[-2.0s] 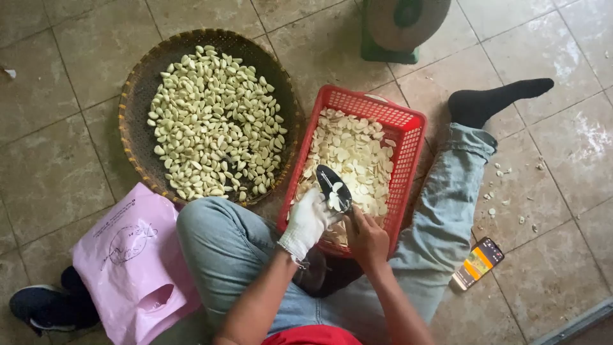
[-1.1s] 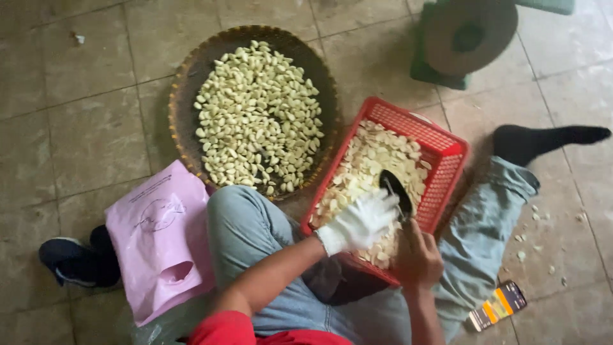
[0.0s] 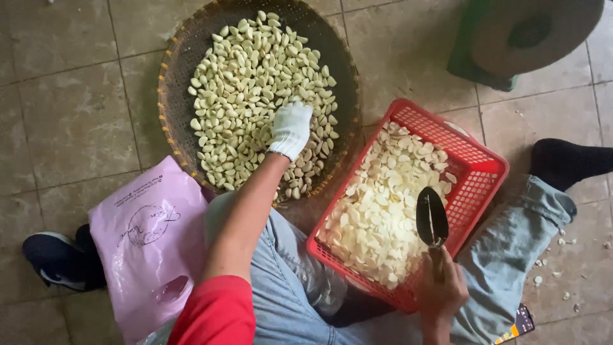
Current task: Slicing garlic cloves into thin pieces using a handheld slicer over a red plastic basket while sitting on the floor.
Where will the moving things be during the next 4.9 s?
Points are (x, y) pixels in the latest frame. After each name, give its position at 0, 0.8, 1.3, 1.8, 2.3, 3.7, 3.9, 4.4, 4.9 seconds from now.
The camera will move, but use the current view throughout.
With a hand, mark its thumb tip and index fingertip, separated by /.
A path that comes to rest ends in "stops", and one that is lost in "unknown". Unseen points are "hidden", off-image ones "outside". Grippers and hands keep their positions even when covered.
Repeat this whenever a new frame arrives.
dark metal slicer with wooden handle: (433, 222) (404, 237) (393, 248) (379, 242) (373, 254) (386, 240) (394, 236) (416, 237) (416, 238)
handful of peeled garlic cloves: (296, 101) (333, 186) (368, 265) (378, 266) hidden hidden hidden hidden hidden
left hand: (301, 112)/(300, 113) (381, 291)/(389, 291) (363, 255)/(373, 254) (363, 239)/(378, 253) (364, 220)/(375, 238) (359, 222)/(362, 237) (357, 212)/(384, 228) (407, 260)/(412, 242) (399, 275)/(409, 266)
right hand: (428, 259)/(440, 247) (382, 278)/(399, 258) (383, 283)/(402, 273) (382, 273)/(394, 262) (374, 286)/(385, 277) (388, 273)/(400, 262) (397, 268)/(410, 258) (415, 270)/(431, 263) (416, 269)/(429, 263)

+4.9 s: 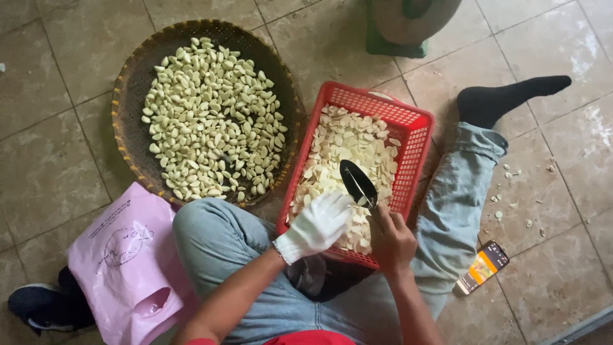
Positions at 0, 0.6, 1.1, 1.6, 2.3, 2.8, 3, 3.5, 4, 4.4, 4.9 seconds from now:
dark metal slicer with wooden handle: (360, 188) (367, 189) (367, 183) (351, 207) (344, 206) (325, 223) (333, 198) (321, 211) (324, 207) (328, 207) (329, 204)
handful of peeled garlic cloves: hidden hidden (245, 107) (275, 149) (334, 232) (325, 209) (321, 201) hidden hidden hidden hidden
left hand: (349, 220)/(354, 208) (276, 159)/(274, 160) (257, 115)/(255, 120) (315, 211)/(323, 201) (329, 235)/(334, 222) (293, 196)/(323, 194) (297, 194)/(320, 196) (289, 188)/(324, 179) (298, 190)/(322, 183) (295, 186)/(323, 186) (301, 184)/(321, 191)
right hand: (368, 216)/(375, 205) (376, 221)/(381, 209) (371, 216)/(381, 202) (343, 222)/(353, 207) (337, 243)/(345, 221) (342, 253)/(347, 237) (346, 227)/(349, 215) (335, 241)/(342, 226) (339, 237)/(345, 221) stops

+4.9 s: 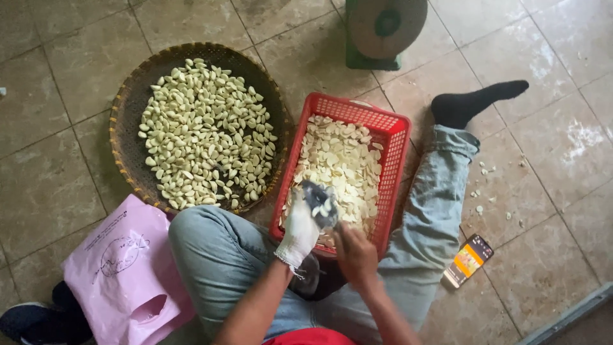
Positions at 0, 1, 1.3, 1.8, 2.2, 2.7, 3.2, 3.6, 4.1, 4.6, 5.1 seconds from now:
dark metal slicer with wooden handle: (322, 206) (328, 202) (340, 192) (341, 187) (339, 197) (354, 206) (345, 196) (354, 199) (353, 199) (356, 206) (351, 200)
handful of peeled garlic cloves: hidden hidden hidden hidden hidden hidden hidden hidden hidden (262, 134) (285, 182)
left hand: (294, 185)/(314, 191) (297, 185)/(320, 194) (305, 194)/(329, 201) (347, 222)/(352, 201) (326, 208)/(313, 182) (315, 203)/(313, 186) (320, 233)/(323, 214) (266, 148)/(262, 149) (259, 139)/(256, 143) (264, 140)/(262, 142) (287, 181)/(291, 178)
right hand: (332, 235)/(337, 223) (338, 228)/(345, 215) (347, 219)/(355, 207) (351, 222)/(357, 210) (352, 224)/(345, 231) (367, 234)/(358, 240) (358, 225)/(351, 230) (366, 228)/(355, 225) (365, 227)/(356, 224) (368, 233)/(358, 234) (347, 232)/(348, 222)

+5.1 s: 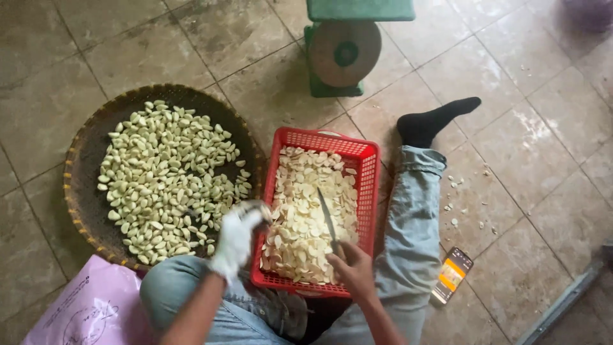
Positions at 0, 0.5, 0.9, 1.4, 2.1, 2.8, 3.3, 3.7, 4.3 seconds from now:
dark metal slicer with wooden handle: (329, 223) (317, 230) (322, 215) (317, 259) (322, 287) (298, 253) (303, 245) (304, 237) (305, 236)
handful of peeled garlic cloves: (262, 215) (302, 263) (301, 256) (302, 277) (304, 308) (302, 297) hidden hidden hidden
left hand: (263, 213)/(267, 210) (303, 265)/(308, 255) (299, 256)/(301, 248) (304, 272)/(302, 261) (308, 301)/(310, 288) (294, 273)/(302, 268) (273, 240)/(285, 256) (293, 236)/(302, 233) (293, 221)/(307, 222)
right hand: (329, 257)/(329, 245) (313, 262)/(321, 246) (320, 249)/(325, 236) (307, 280)/(318, 256) (311, 312)/(319, 282) (308, 290)/(318, 266) (321, 267)/(324, 253) (317, 263)/(321, 251) (320, 259)/(324, 247)

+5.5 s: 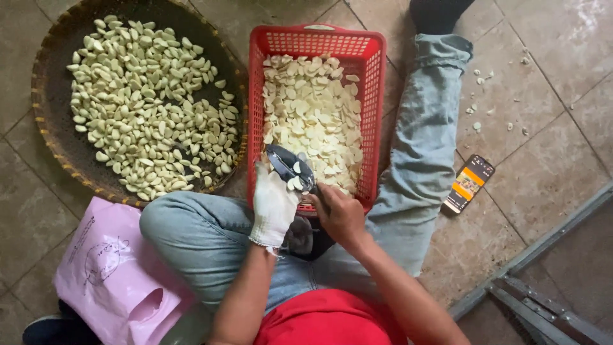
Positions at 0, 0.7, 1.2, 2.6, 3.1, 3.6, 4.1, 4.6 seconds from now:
dark metal slicer with wooden handle: (293, 172) (292, 170) (325, 148) (308, 169) (313, 161) (319, 160) (298, 187) (288, 175)
left hand: (277, 159)/(290, 156) (276, 165)/(285, 165) (328, 164)/(325, 146) (288, 161)/(290, 157) (296, 194)/(294, 174) (294, 194)/(300, 181) (261, 184)/(280, 167) (252, 179)/(273, 176)
right hand: (310, 196)/(315, 182) (312, 192)/(316, 178) (340, 174)/(347, 162) (323, 201)/(328, 188) (316, 204)/(328, 182) (302, 202)/(315, 187) (315, 218)/(319, 204) (302, 206)/(307, 192)

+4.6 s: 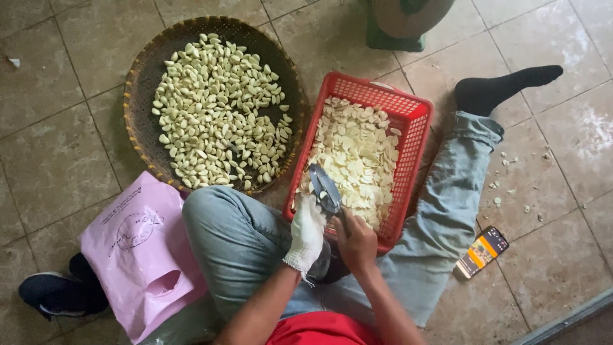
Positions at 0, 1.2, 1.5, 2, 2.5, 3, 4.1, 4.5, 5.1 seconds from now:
dark metal slicer with wooden handle: (327, 192) (339, 183) (336, 190) (334, 194) (337, 195) (343, 189) (361, 206) (337, 198) (337, 198)
left hand: (301, 183)/(317, 186) (307, 183)/(330, 185) (306, 172)/(321, 185) (317, 172)/(312, 194) (321, 190)/(330, 192) (341, 189)/(332, 209) (260, 177)/(258, 179) (239, 161)/(233, 154) (257, 168)/(255, 171)
right hand: (332, 222)/(339, 211) (342, 210)/(352, 199) (343, 217)/(351, 206) (342, 223)/(351, 211) (350, 224)/(357, 211) (353, 217)/(361, 208) (366, 240)/(376, 230) (249, 213)/(251, 209) (287, 204)/(289, 208)

